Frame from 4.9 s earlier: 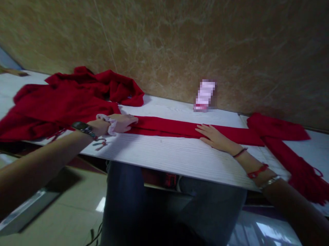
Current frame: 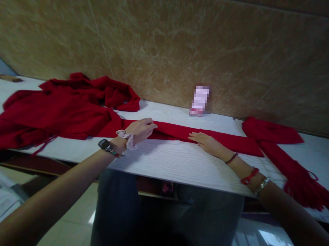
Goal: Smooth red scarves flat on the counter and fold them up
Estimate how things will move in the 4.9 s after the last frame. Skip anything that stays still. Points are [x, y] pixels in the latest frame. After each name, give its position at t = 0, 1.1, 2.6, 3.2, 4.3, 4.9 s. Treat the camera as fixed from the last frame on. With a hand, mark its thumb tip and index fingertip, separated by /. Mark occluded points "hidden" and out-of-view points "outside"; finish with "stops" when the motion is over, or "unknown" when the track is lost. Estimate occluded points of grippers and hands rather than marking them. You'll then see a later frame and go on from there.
red fringed scarf: [172, 131] [174, 132] [185, 134] [190, 133] [170, 131] [161, 130]
left hand: [152, 131]/[156, 131] [159, 127]/[165, 129] [180, 131]/[180, 123] [186, 134]/[185, 125] [158, 128]/[156, 118] [120, 129]/[127, 125]
right hand: [198, 143]/[186, 138] [188, 141]/[181, 133] [200, 134]/[196, 125] [232, 135]/[229, 129] [185, 137]/[180, 130] [181, 142]/[173, 135]

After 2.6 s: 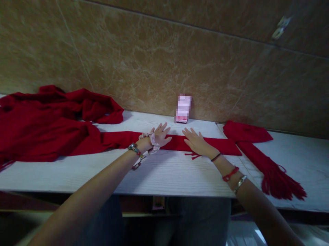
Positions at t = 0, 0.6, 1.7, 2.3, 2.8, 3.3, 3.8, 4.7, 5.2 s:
red fringed scarf: [172, 143] [178, 142] [157, 142] [147, 142] [144, 142] [143, 143] [143, 143] [148, 142] [145, 142]
left hand: [166, 140]/[167, 133] [173, 143]/[172, 134] [144, 140]/[141, 130] [101, 145]/[109, 139] [89, 139]/[96, 140] [76, 146]/[84, 146] [112, 147]/[122, 142] [133, 146]/[136, 137] [129, 148]/[133, 138]
right hand: [186, 141]/[182, 133] [216, 140]/[213, 134] [172, 147]/[167, 139] [167, 152]/[160, 145] [161, 151]/[154, 146] [160, 148]/[149, 147] [156, 153]/[147, 149] [158, 146]/[154, 139] [152, 144]/[149, 135]

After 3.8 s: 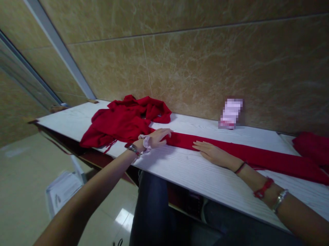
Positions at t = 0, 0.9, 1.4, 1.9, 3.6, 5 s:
red fringed scarf: [188, 141] [191, 142] [189, 141] [199, 143] [203, 142] [190, 141]
left hand: [165, 141]/[170, 138] [178, 143]/[180, 136] [175, 144]/[177, 136] [188, 148]/[189, 139] [188, 149]/[194, 144] [170, 140]/[172, 133]
right hand: [200, 153]/[191, 147] [201, 147]/[197, 140] [195, 144]/[192, 135] [213, 146]/[209, 137] [220, 156]/[210, 148] [196, 144]/[196, 135]

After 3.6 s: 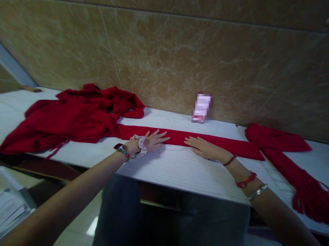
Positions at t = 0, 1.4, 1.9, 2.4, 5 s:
red fringed scarf: [176, 137] [164, 137] [160, 136] [158, 136] [157, 134]
left hand: [162, 146]/[168, 139] [142, 137]/[146, 129] [145, 137]/[145, 132] unknown
right hand: [191, 149]/[182, 143] [169, 139]/[170, 130] [163, 144]/[162, 134] [162, 143]/[161, 133] [161, 136]/[161, 137]

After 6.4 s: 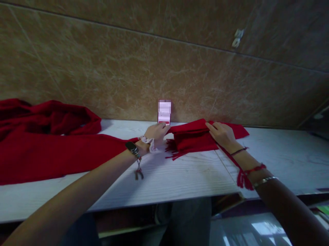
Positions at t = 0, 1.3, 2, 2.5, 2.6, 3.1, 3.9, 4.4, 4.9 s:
red fringed scarf: [111, 150] [121, 153] [122, 156] [121, 155] [121, 154] [122, 161] [109, 151] [115, 152] [115, 153]
left hand: [164, 132]/[168, 131] [180, 147]/[184, 145] [181, 148]/[181, 149] [177, 160]/[179, 157] [177, 156]/[180, 154] [181, 160]/[186, 157] unknown
right hand: [211, 129]/[206, 125] [216, 145]/[208, 138] [215, 145]/[206, 141] [218, 146]/[209, 141] [219, 147]/[209, 141] [218, 147]/[208, 142] [205, 143]/[197, 136] [208, 145]/[198, 137] [208, 145]/[198, 138]

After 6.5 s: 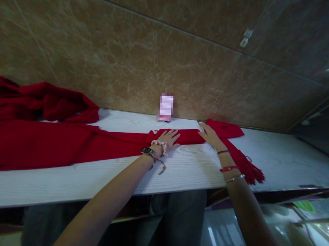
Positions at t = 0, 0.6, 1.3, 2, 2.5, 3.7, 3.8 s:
red fringed scarf: [114, 145] [115, 144] [116, 145] [114, 145] [101, 137] stops
left hand: [178, 144]/[179, 135] [178, 140]/[178, 135] [178, 141]/[179, 134] [178, 146]/[177, 132] [143, 144]/[144, 133] [154, 146]/[154, 139] [157, 146]/[157, 142]
right hand: [198, 133]/[196, 125] [198, 141]/[192, 134] [203, 142]/[195, 133] [192, 132]/[189, 126] [191, 136]/[189, 131] [172, 137]/[165, 134] [172, 136]/[166, 133]

